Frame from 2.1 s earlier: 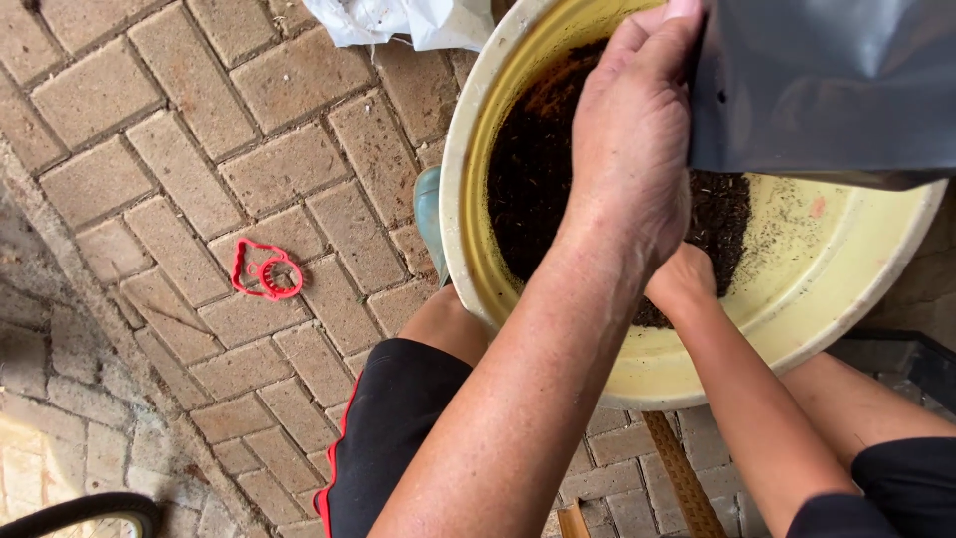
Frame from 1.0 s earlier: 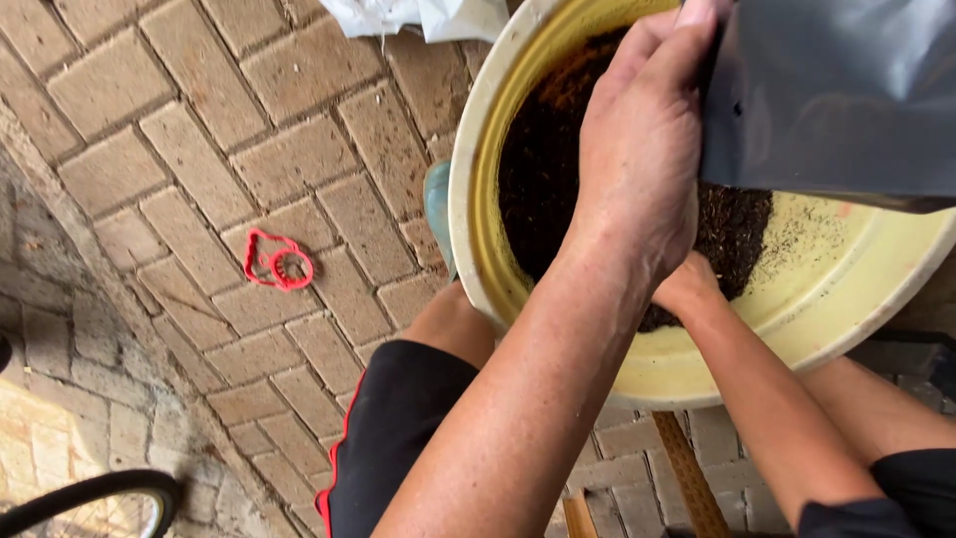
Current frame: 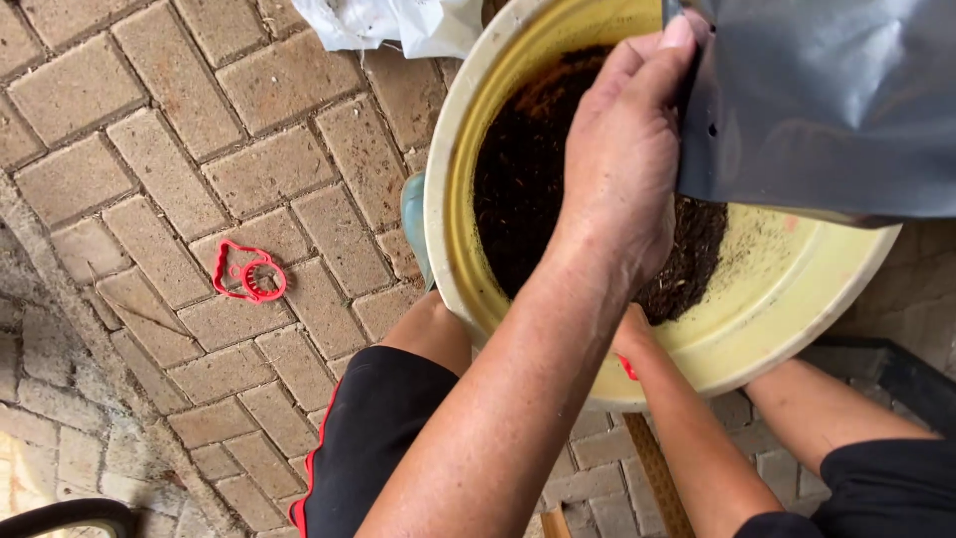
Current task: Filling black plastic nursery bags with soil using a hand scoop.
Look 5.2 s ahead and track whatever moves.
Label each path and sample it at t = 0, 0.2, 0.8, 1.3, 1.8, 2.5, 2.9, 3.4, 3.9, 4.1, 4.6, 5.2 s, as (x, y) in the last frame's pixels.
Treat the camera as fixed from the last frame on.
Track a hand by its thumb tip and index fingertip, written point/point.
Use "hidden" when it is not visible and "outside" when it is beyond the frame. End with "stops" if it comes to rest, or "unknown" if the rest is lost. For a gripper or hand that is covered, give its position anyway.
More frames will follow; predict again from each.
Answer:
black plastic nursery bag: (825, 102) (842, 120) (805, 136) (824, 125) (846, 115) (870, 127) (841, 126) (852, 137) (831, 127) (827, 131) (810, 134) (825, 158)
red-handled hand scoop: (627, 365) (611, 378) hidden hidden hidden (651, 314) (643, 312) (633, 309) (638, 301) (639, 297) (643, 290) hidden
left hand: (671, 33)/(703, 48) (665, 36)/(696, 60) (611, 67)/(640, 40) (650, 49)/(675, 69) (661, 44)/(691, 54) (660, 62)/(690, 58) (642, 70)/(666, 67) (655, 73)/(679, 74) (642, 63)/(669, 65) (648, 69)/(664, 73) (633, 71)/(656, 78) (669, 86)/(695, 95)
right hand: (592, 308)/(593, 322) (573, 322)/(573, 337) (546, 280)/(543, 281) (617, 329)/(615, 320) (583, 274)/(576, 284) (638, 317)/(639, 306) (705, 272)/(709, 283) (634, 314)/(635, 310) (620, 257)/(617, 250) (631, 289)/(629, 285) (659, 294)/(663, 283) (615, 316)/(620, 309)

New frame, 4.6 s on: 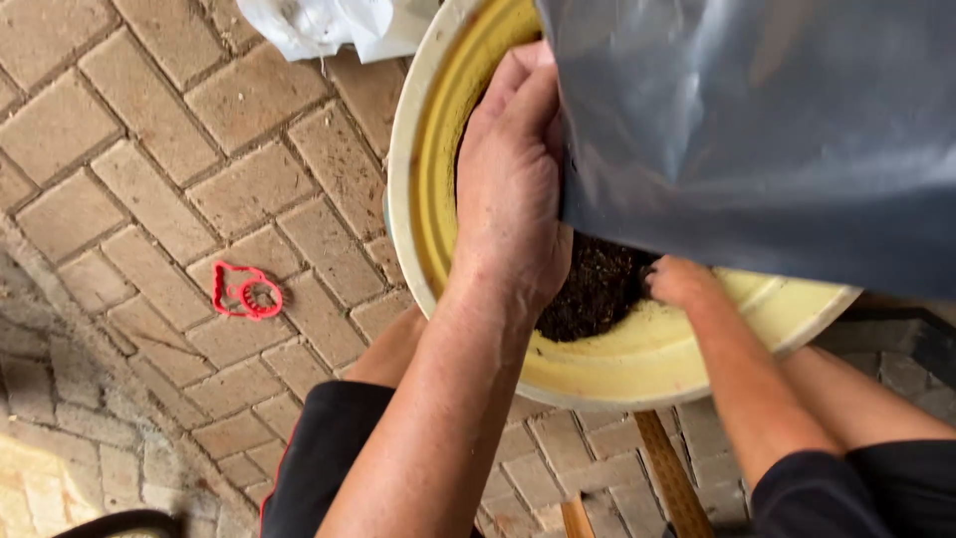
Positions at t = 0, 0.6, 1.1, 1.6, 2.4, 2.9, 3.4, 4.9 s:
black plastic nursery bag: (754, 131) (780, 154) (773, 155) (754, 125) (602, 180) (695, 255) (724, 229) (684, 85)
red-handled hand scoop: (645, 278) hidden hidden (636, 304) (878, 415) (878, 376) hidden hidden
left hand: (558, 76)/(582, 82) (603, 87)/(631, 94) (598, 79)/(626, 87) (547, 82)/(569, 80) (497, 84)/(499, 107) (603, 144)/(602, 172) (575, 154)/(672, 167) (478, 43)/(546, 30)
right hand: (661, 282)/(666, 269) (618, 307)/(624, 299) (610, 301)/(617, 306) (638, 304)/(630, 301) (880, 397)/(840, 388) (901, 343)/(839, 341) (878, 324)/(870, 304) (653, 221)/(665, 189)

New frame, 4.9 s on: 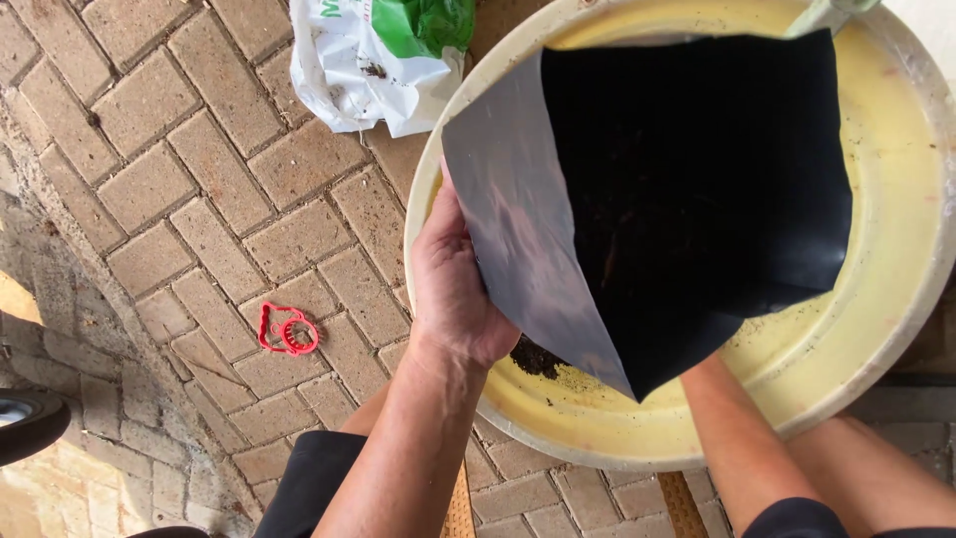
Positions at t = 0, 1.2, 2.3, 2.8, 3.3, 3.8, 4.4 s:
black plastic nursery bag: (642, 202) (581, 241) (663, 304) (694, 300) (693, 328) (713, 319) (691, 189)
red-handled hand scoop: hidden (650, 356) (940, 455) (852, 447) (828, 523) (794, 385) (805, 321)
left hand: (453, 168)/(515, 152) (419, 190)/(524, 194) (541, 228)/(635, 231) (556, 239)/(660, 244) (540, 250)/(670, 277) (477, 271)/(622, 241) (461, 169)/(595, 151)
right hand: (661, 286)/(676, 252) (652, 357)/(640, 342) (902, 389)/(892, 445) (873, 391)/(847, 373) outside (821, 403)/(818, 382) (702, 279)/(700, 259)

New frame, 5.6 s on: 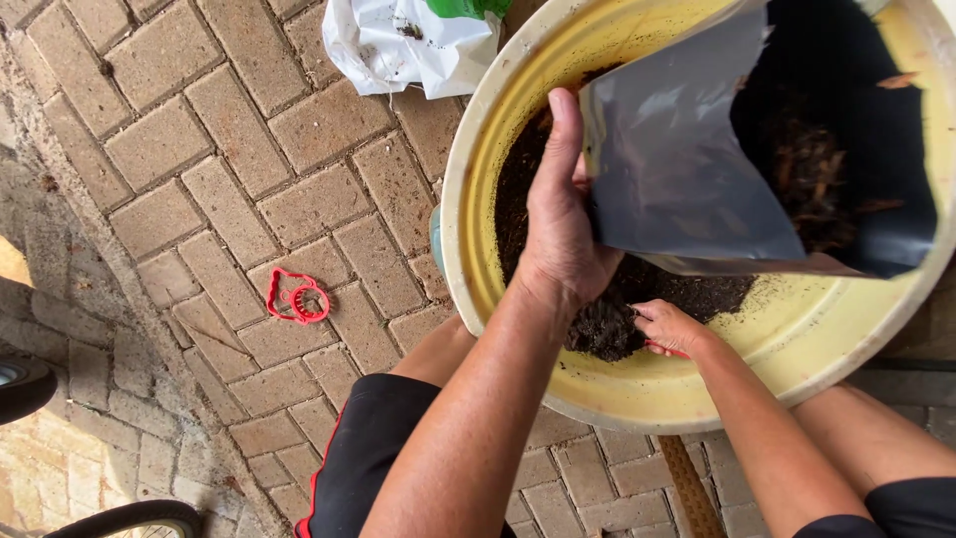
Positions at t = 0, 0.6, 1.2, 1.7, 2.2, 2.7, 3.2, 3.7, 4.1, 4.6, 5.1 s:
black plastic nursery bag: (754, 149) (643, 164) (740, 267) (759, 261) (738, 222) (726, 190) (725, 204) (723, 197) (719, 184) (748, 245) (747, 317)
red-handled hand scoop: (630, 329) (841, 378) outside (935, 336) (836, 433) (667, 304) (672, 302) (688, 326) (679, 327) stops
left hand: (549, 101)/(636, 113) (516, 123)/(566, 119) (635, 182)/(691, 183) (616, 170)/(721, 203) (584, 135)/(694, 158) (558, 111)/(668, 104) (568, 129)/(681, 138) (580, 138)/(659, 145) (582, 139)/(659, 144) (612, 204)/(698, 198) (612, 316)/(701, 275)
right hand: (635, 322)/(628, 303) (847, 348)/(810, 346) outside/(955, 349) outside (825, 320)/(822, 313) (676, 318)/(682, 300) (676, 329)/(691, 308) (706, 321)/(713, 313) (954, 250)/(890, 201) outside/(944, 301) outside

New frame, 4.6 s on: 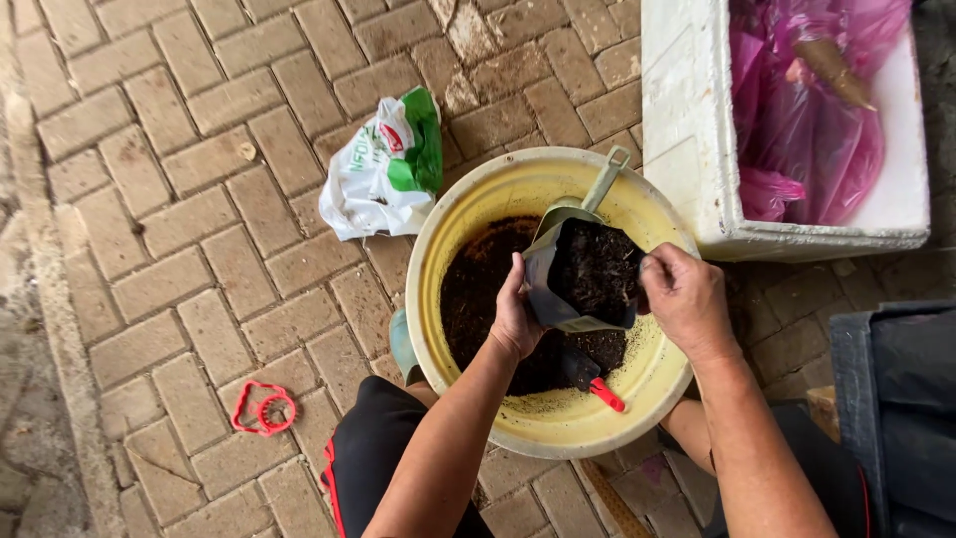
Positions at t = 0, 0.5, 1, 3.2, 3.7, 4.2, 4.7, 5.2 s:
black plastic nursery bag: (583, 273) (592, 308) (571, 309) outside outside outside outside outside
left hand: (510, 253)/(556, 258) (519, 305)/(564, 290) (523, 332)/(560, 306) unknown
right hand: (652, 258)/(650, 268) (664, 289)/(664, 299) (700, 308)/(691, 310) outside outside outside outside outside

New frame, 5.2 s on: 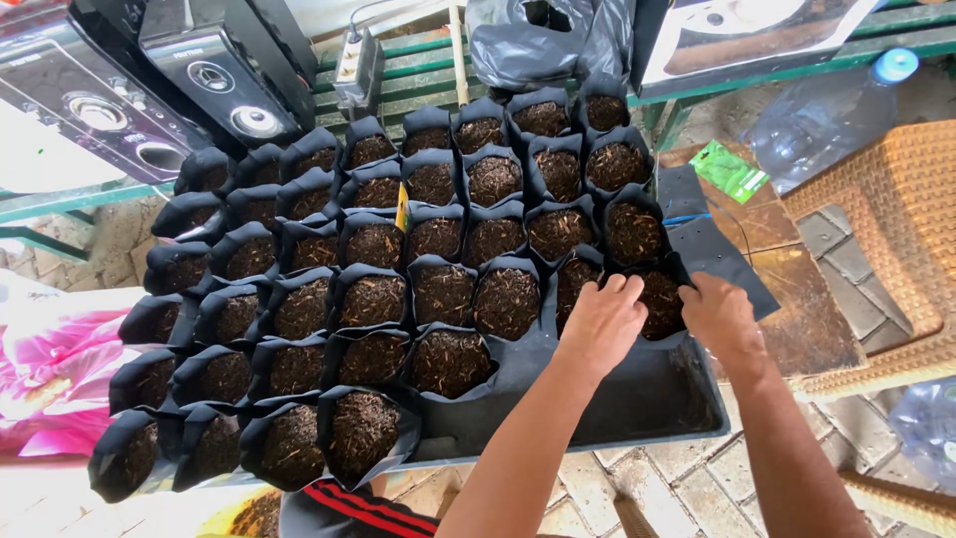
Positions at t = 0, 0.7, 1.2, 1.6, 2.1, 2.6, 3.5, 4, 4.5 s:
left hand: (627, 321)/(625, 320) (618, 327)/(616, 324) (614, 336)/(612, 335) (542, 404)/(541, 400) (549, 380)/(527, 338) (547, 376)/(525, 341) (519, 416)/(507, 390) (490, 413)/(483, 387) (459, 414)/(453, 393)
right hand: (682, 289)/(689, 287) (681, 279)/(685, 276) (695, 281)/(692, 276) (647, 369)/(680, 331) (625, 335)/(667, 315) (632, 339)/(669, 317) (565, 325)/(582, 319) (612, 357)/(614, 346) (722, 300)/(770, 287)

